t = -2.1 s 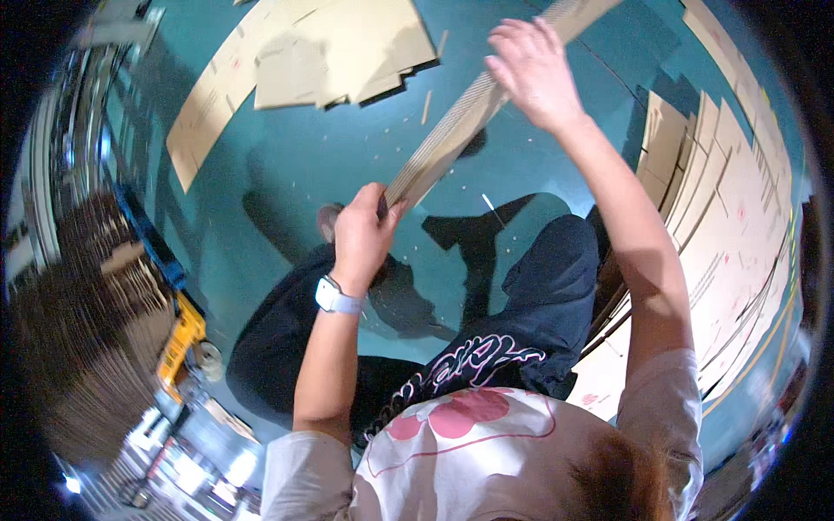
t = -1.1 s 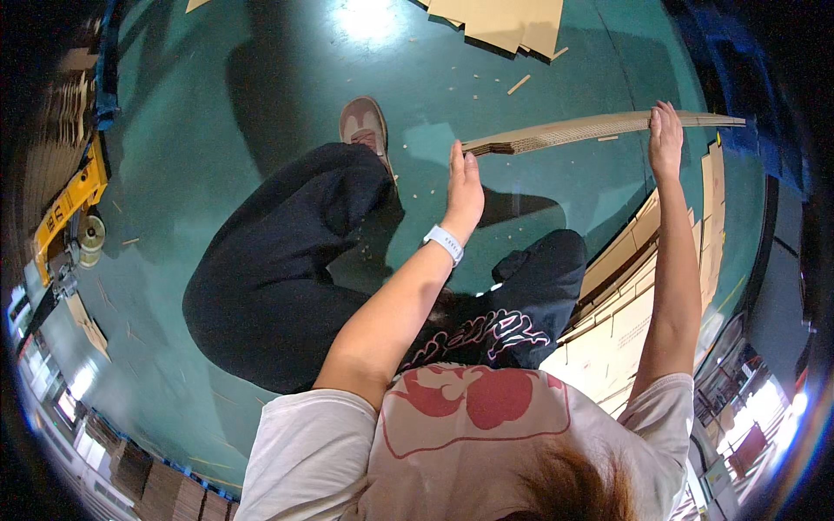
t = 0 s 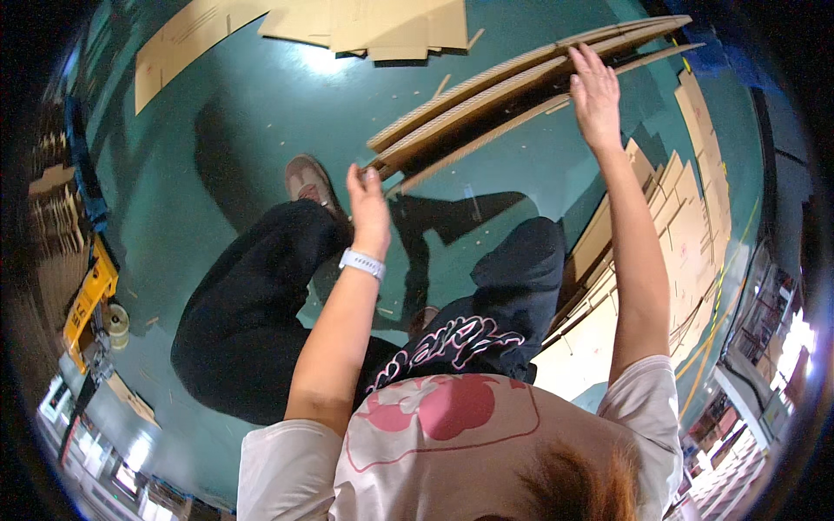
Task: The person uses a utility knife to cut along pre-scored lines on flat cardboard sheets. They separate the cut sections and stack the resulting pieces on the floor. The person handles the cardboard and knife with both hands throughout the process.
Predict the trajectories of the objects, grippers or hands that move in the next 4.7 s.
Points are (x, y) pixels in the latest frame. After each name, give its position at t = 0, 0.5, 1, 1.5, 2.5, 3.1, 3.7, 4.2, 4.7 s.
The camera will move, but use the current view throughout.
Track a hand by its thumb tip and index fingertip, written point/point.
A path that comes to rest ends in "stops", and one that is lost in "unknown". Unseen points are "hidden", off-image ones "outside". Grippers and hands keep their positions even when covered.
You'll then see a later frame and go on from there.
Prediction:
stack of flat cardboard sheets: (508, 89) (486, 48) (479, 74) (483, 59) (494, 68) (504, 63) (465, 74) (446, 75) (471, 28)
slotted cardboard sheet with red logo: hidden hidden hidden hidden hidden hidden hidden (370, 44) (439, 56)
left hand: (368, 170)/(358, 166) (478, 118)/(461, 90) (415, 47)/(398, 35) (418, 40)/(406, 32) (435, 70)/(431, 65) (500, 114)/(496, 85) (411, 47)/(406, 33) (372, 14)/outside (359, 7)/outside
right hand: (574, 77)/(573, 49) (575, 83)/(579, 54) (586, 131)/(598, 105) (553, 86)/(598, 83) (403, 108)/(469, 108) (489, 173)/(505, 145) (458, 219)/(472, 209) (455, 223)/(464, 218) (457, 223)/(468, 218)

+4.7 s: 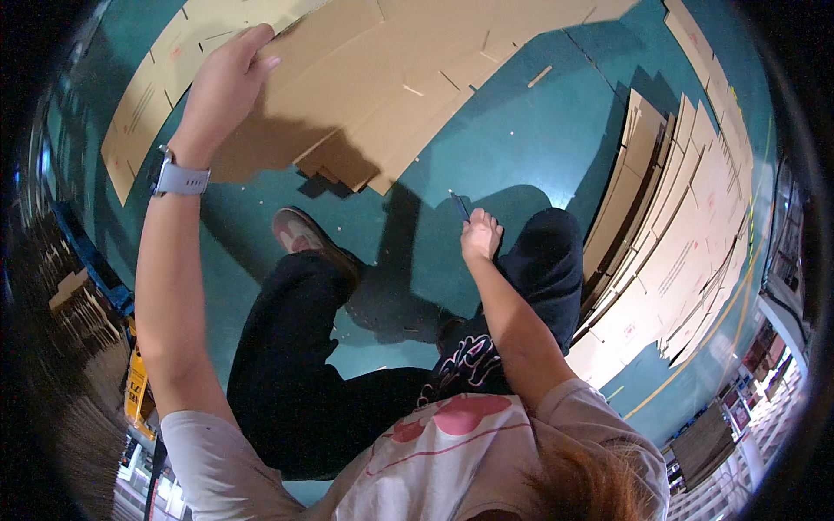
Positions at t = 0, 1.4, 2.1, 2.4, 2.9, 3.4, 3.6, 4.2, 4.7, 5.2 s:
slotted cardboard sheet with red logo: (378, 78) (308, 54) (284, 56) (272, 63) (343, 31) (338, 39) (329, 54) (331, 56) (335, 37) (350, 40)
thin dark utility knife blade: (461, 208) hidden (151, 32) (231, 63) (265, 86) (281, 58) (278, 64) (282, 66) (273, 107) (353, 35)
left hand: (267, 61)/(263, 41) (271, 86)/(267, 81) (289, 94)/(294, 76) (284, 83)/(290, 50) outside outside outside (342, 6)/(338, 4) (313, 13)/(310, 7) outside
right hand: (465, 224)/(474, 216) (332, 83)/(327, 74) (329, 65)/(324, 74) (377, 102)/(375, 106) (377, 102)/(392, 99) (362, 63)/(368, 50) (361, 67)/(366, 51) (367, 67)/(370, 51) (394, 117)/(400, 107) (415, 58)/(420, 33)

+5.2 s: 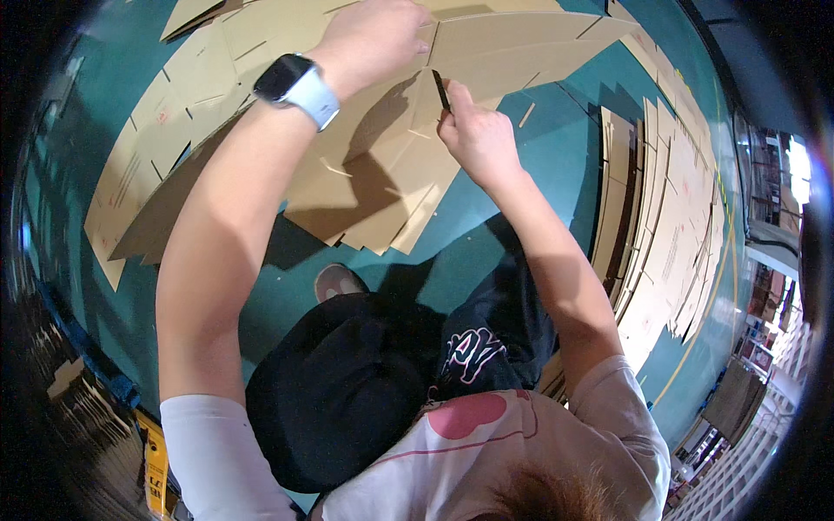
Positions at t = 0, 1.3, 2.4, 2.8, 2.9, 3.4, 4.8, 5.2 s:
slotted cardboard sheet with red logo: (391, 98) (398, 107) (399, 94) (456, 72) (455, 75) (479, 103) (385, 107) (399, 113)
thin dark utility knife blade: (442, 94) (453, 141) hidden hidden hidden hidden hidden (449, 202)
left hand: (420, 45)/(413, 25) (444, 49)/(431, 41) (440, 67)/(426, 56) (460, 72)/(436, 72) (463, 74)/(435, 77) (486, 95)/(456, 104) (289, 123)/(267, 116) (493, 66)/(484, 50)
right hand: (449, 115)/(453, 90) (462, 167)/(463, 150) (423, 89)/(424, 95) (428, 82)/(418, 94) (427, 87)/(420, 97) (441, 102)/(440, 105) (446, 210)/(456, 205) (445, 210)/(453, 208)

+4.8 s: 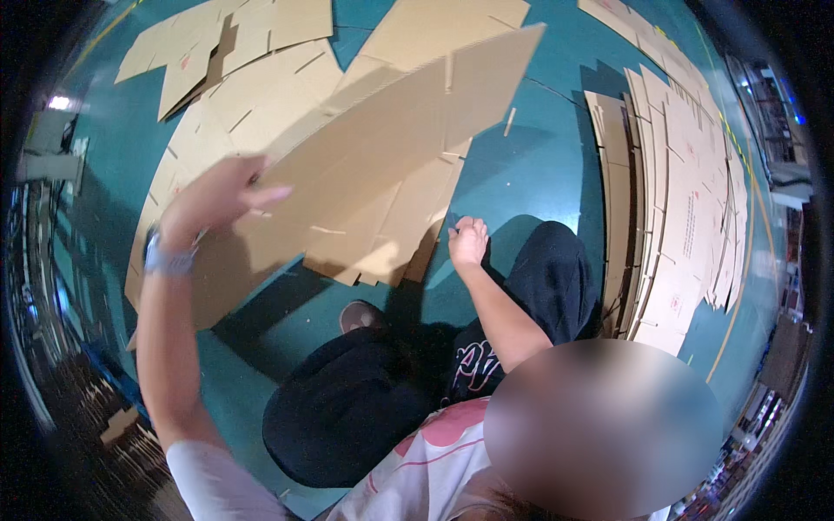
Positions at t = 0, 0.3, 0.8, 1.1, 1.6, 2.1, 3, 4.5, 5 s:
slotted cardboard sheet with red logo: (352, 163) (369, 163) (383, 176) (380, 173) (394, 177) (407, 188) (406, 194) (401, 176) (403, 177)
thin dark utility knife blade: hidden (455, 223) (475, 232) (483, 197) (481, 141) (482, 146) (489, 171) (483, 221) (483, 221)
left hand: (273, 200)/(256, 195) (441, 94)/(431, 79) (444, 108)/(444, 90) (447, 108)/(444, 87) (480, 96)/(469, 85) (489, 103)/(475, 101) (488, 106)/(473, 103) (496, 136)/(486, 131) (497, 140)/(487, 133)
right hand: (453, 231)/(461, 225) (452, 232)/(460, 228) (471, 229)/(474, 227) (486, 197)/(488, 198) (484, 151)/(488, 138) (478, 149)/(485, 140) (489, 181)/(493, 173) (478, 148)/(479, 156) (484, 149)/(477, 156)

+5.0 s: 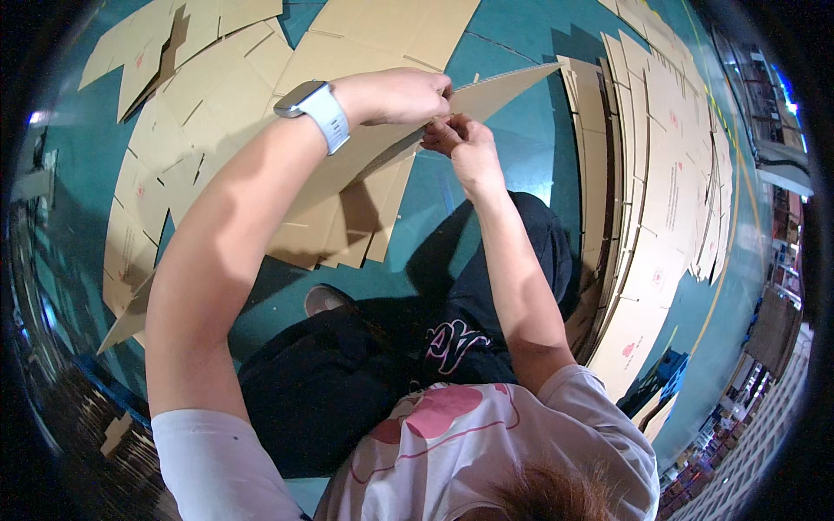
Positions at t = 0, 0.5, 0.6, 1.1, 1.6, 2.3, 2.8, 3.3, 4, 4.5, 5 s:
slotted cardboard sheet with red logo: (349, 156) (358, 159) (368, 160) (383, 162) (364, 155) (290, 195) (297, 187) (289, 180) (298, 184) (307, 178) (312, 182)
left hand: (449, 108)/(440, 102) (457, 111)/(446, 111) (459, 114)/(448, 116) (464, 119)/(450, 128) (440, 92)/(425, 104) (196, 276)/(189, 278) (242, 225)/(244, 205) (244, 235)/(246, 210) (254, 240)/(255, 213) (257, 218)/(260, 210) (270, 159)/(282, 156)
right hand: (438, 119)/(432, 127) (440, 117)/(431, 126) (441, 118)/(433, 123) (442, 121)/(437, 123) (412, 139)/(421, 135) (476, 18)/(477, 8) (348, 158)/(345, 157) (285, 218)/(286, 216) (278, 228)/(282, 237) (282, 225)/(289, 222) (377, 209)/(377, 202)

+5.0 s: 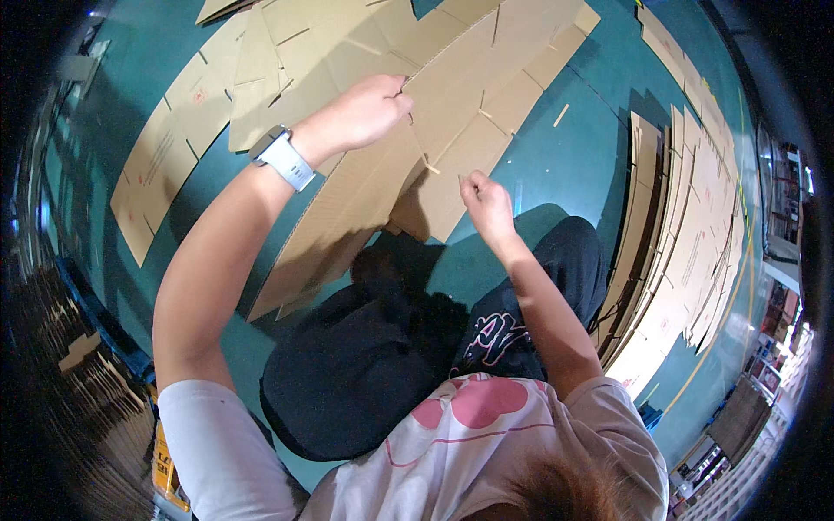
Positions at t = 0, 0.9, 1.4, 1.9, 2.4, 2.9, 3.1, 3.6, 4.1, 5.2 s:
slotted cardboard sheet with red logo: (404, 143) (525, 114) (523, 117) (550, 133) (487, 143) (426, 70) (432, 85) (470, 82) (458, 70) (580, 240)
thin dark utility knife blade: (517, 195) (517, 195) (517, 195) (517, 195) (517, 195) (517, 195) (517, 195) (533, 241) (522, 238) (630, 324)
left hand: (404, 100)/(406, 103) (426, 159)/(405, 140) (423, 126)/(403, 121) (465, 128)/(455, 151) (441, 101)/(421, 107) (345, 107)/(339, 120) (357, 125)/(344, 134) (427, 191)/(422, 182) (501, 188)/(514, 177) (632, 286)/(640, 275)
right hand: (460, 189)/(461, 182) (589, 178)/(588, 152) (597, 179)/(589, 164) (608, 178)/(577, 156) (603, 160)/(585, 148) (520, 197)/(526, 196) (501, 204)/(514, 201) (515, 253)/(518, 259) (500, 245)/(502, 243) (596, 301)/(610, 301)

